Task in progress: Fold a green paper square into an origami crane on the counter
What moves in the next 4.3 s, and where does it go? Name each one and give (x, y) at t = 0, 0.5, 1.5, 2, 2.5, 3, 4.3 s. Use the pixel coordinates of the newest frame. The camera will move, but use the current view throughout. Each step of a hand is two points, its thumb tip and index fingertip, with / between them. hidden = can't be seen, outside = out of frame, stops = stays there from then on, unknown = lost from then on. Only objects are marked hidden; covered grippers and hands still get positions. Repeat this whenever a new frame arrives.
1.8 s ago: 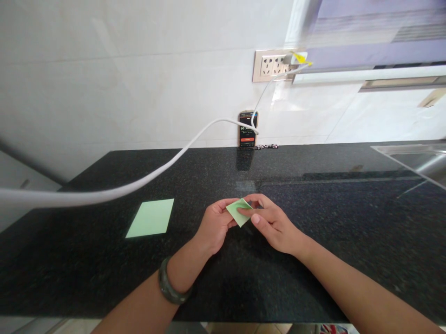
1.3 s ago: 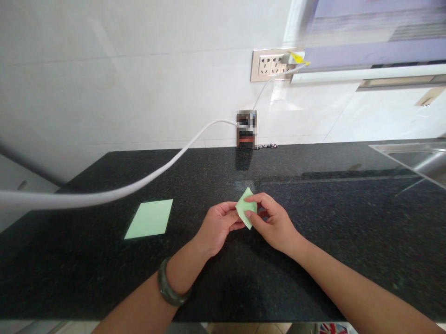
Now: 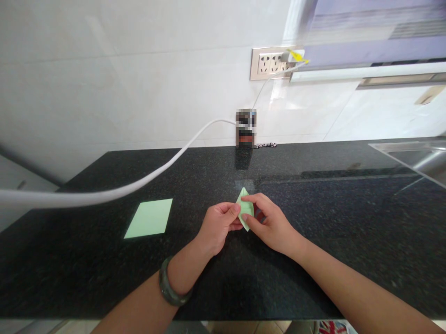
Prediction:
folded green origami paper: (245, 209) (244, 208) (246, 217) (247, 230) (240, 223) (239, 215) (234, 222)
left hand: (241, 205)/(243, 211) (240, 205)/(242, 210) (247, 210)/(245, 220) (247, 222)/(243, 227) (237, 215)/(239, 209) (238, 207)/(239, 200) (243, 210)/(242, 217)
right hand: (248, 216)/(241, 202) (247, 227)/(242, 200) (248, 208)/(247, 210) (249, 217)/(248, 220) (247, 218)/(248, 223) (244, 215)/(249, 220) (238, 220)/(244, 226)

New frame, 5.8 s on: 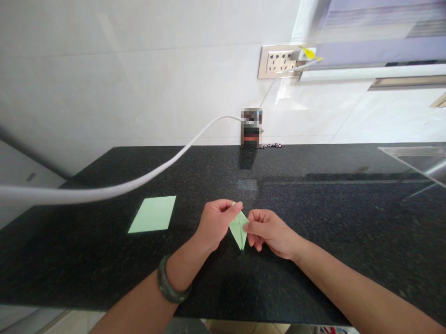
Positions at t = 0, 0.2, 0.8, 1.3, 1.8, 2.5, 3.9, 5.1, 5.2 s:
folded green origami paper: (239, 226) (239, 227) (240, 227) (240, 227) (240, 223) (239, 226) (239, 224) (241, 221) (242, 218)
left hand: (242, 205)/(242, 214) (243, 204)/(244, 212) (241, 204)/(244, 209) (240, 202)/(244, 211) (250, 215)/(245, 219) (251, 214)/(247, 220) (243, 207)/(240, 215) (235, 199)/(247, 208) (246, 208)/(247, 213)
right hand: (245, 228)/(250, 230) (245, 228)/(250, 230) (245, 228)/(250, 230) (245, 230)/(250, 230) (246, 223)/(253, 227) (243, 225)/(249, 230) (244, 225)/(251, 228) (247, 221)/(253, 225) (248, 218)/(254, 223)

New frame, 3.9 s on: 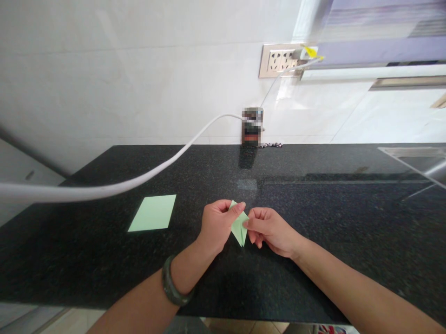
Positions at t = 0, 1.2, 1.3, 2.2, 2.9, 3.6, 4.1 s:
folded green origami paper: (239, 224) (241, 220) (243, 217) (252, 209) (255, 212) (252, 215) (252, 218)
left hand: (244, 206)/(241, 214) (236, 198)/(247, 207) (246, 208)/(248, 212) (244, 203)/(254, 209) (247, 205)/(255, 212) (251, 210)/(252, 212) (251, 211)/(252, 213)
right hand: (245, 224)/(251, 227) (247, 221)/(254, 224) (248, 218)/(255, 223) (253, 207)/(260, 212) (253, 208)/(258, 213) (251, 210)/(256, 215) (258, 202)/(256, 207)

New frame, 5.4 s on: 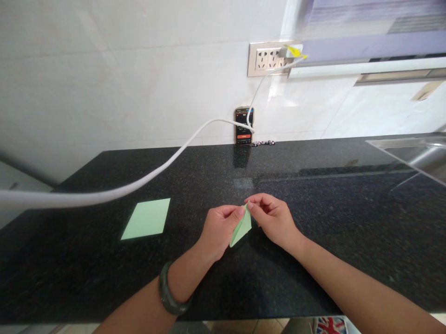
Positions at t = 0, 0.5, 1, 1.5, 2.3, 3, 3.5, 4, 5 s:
folded green origami paper: (242, 225) (242, 226) (241, 226) (241, 227) (242, 228) (245, 210) stops
left hand: (245, 210)/(248, 211) (245, 210)/(248, 216) (245, 210)/(247, 215) (246, 211)/(247, 218) (246, 211)/(247, 218) (244, 209)/(241, 201) (244, 213)/(240, 201) (244, 213)/(237, 198) (249, 211)/(250, 208)
right hand: (248, 204)/(246, 206) (250, 201)/(245, 205) (248, 204)/(245, 208) (246, 206)/(246, 211) (248, 202)/(250, 213) (257, 196)/(255, 202) (246, 211)/(244, 208) (249, 210)/(247, 207) (248, 209)/(241, 203)

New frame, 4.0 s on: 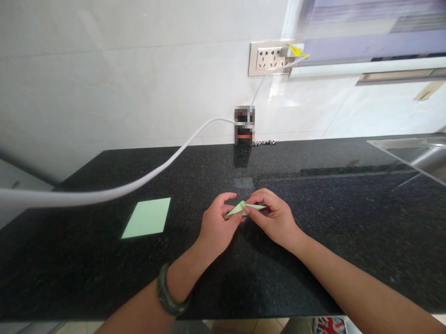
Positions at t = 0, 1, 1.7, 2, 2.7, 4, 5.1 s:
folded green origami paper: (242, 208) (245, 207) (251, 207) (249, 213) (251, 214) (244, 207) (245, 218)
left hand: (244, 213)/(237, 198) (249, 211)/(250, 208) (236, 201)/(244, 204) (241, 205)/(245, 209) (243, 209)/(247, 211) (240, 205)/(243, 208) (248, 212)/(242, 219)

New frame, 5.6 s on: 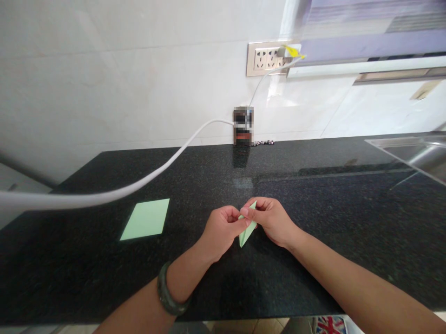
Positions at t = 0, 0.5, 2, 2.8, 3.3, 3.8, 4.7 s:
folded green origami paper: (247, 224) (247, 225) (242, 229) (244, 215) (242, 192) (231, 205) (236, 205)
left hand: (252, 220)/(247, 223) (251, 222)/(244, 227) (249, 226)/(248, 228) (250, 222)/(248, 228) (234, 202)/(241, 209) (233, 201)/(241, 207) (232, 201)/(234, 201)
right hand: (243, 211)/(245, 215) (255, 193)/(245, 211) (243, 214)/(251, 219) (248, 205)/(253, 211) (258, 202)/(253, 196) (253, 213)/(243, 203) (244, 217)/(241, 202)

